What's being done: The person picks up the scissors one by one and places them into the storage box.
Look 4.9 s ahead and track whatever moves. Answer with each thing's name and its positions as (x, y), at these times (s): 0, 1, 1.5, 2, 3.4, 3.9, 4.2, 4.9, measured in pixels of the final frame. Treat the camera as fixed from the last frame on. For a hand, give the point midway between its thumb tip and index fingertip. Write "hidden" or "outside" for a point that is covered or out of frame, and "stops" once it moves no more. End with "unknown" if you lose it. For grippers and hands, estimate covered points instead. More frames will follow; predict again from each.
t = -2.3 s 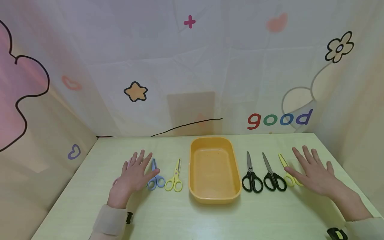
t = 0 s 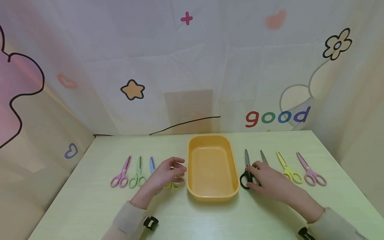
black-handled scissors: (248, 170) (247, 166) (247, 164) (247, 163) (249, 151) (243, 147) (231, 149) (211, 158)
right hand: (244, 174) (240, 173) (238, 169) (239, 169) (241, 163) (236, 159) (225, 162) (207, 171)

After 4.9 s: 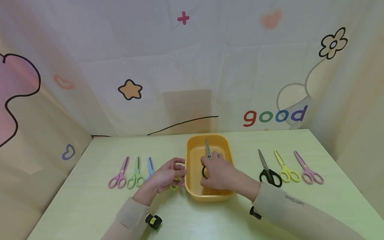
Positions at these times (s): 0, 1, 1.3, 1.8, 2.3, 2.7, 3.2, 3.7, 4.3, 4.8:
black-handled scissors: (209, 158) (199, 166) (199, 166) (199, 166) stops
black-handled scissors: (266, 169) (266, 169) (266, 169) (266, 169) (266, 169) (266, 169) (266, 169) (266, 168) (259, 165) (256, 165)
right hand: (205, 170) (195, 177) (194, 175) (198, 172) (205, 168) (221, 153) (249, 157) (257, 169) (251, 172) (248, 167)

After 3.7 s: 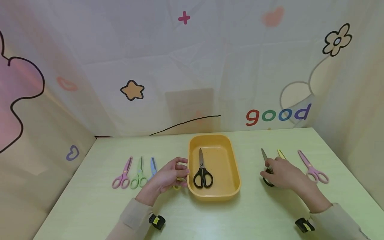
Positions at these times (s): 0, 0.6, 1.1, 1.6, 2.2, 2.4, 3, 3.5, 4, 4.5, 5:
black-handled scissors: (268, 167) (262, 165) (259, 165) (260, 163) (261, 163) (261, 163) (258, 158) (254, 150) (243, 147) (225, 149) (218, 156)
right hand: (260, 168) (255, 171) (251, 167) (251, 169) (253, 171) (251, 171) (249, 167) (245, 161) (236, 159) (221, 162) (212, 166)

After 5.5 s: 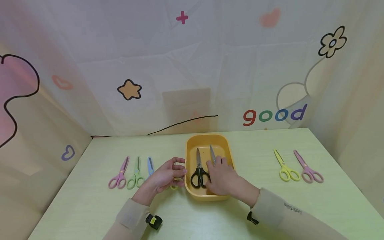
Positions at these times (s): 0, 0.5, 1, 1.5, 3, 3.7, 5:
black-handled scissors: (214, 161) (215, 164) (216, 164) (216, 169) stops
yellow craft scissors: (284, 166) (284, 166) (284, 166) (284, 166) (278, 157) (269, 157) (264, 159)
right hand: (210, 171) (212, 174) (211, 173) (217, 166) (270, 164) (260, 168) (258, 168)

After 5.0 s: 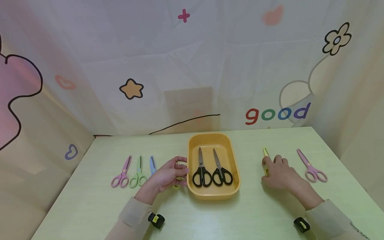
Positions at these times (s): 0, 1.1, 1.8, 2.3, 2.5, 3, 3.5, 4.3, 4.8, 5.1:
yellow craft scissors: (267, 158) (265, 152) (254, 146) (240, 146) (233, 146) (219, 152) (218, 157) (220, 161) (219, 159) (218, 165)
right hand: (260, 167) (257, 165) (249, 160) (236, 161) (230, 162) (219, 167) (215, 171) stops

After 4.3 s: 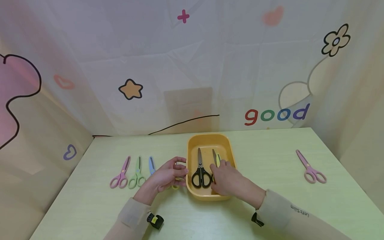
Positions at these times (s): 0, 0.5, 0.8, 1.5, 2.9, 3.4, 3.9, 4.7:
pink craft scissors: (309, 167) (309, 167) (309, 167) (309, 167) (300, 156) (302, 158) (305, 160) (283, 158)
right hand: (215, 173) (213, 172) (213, 170) (230, 161) (286, 164) (294, 163) (293, 168) (276, 167)

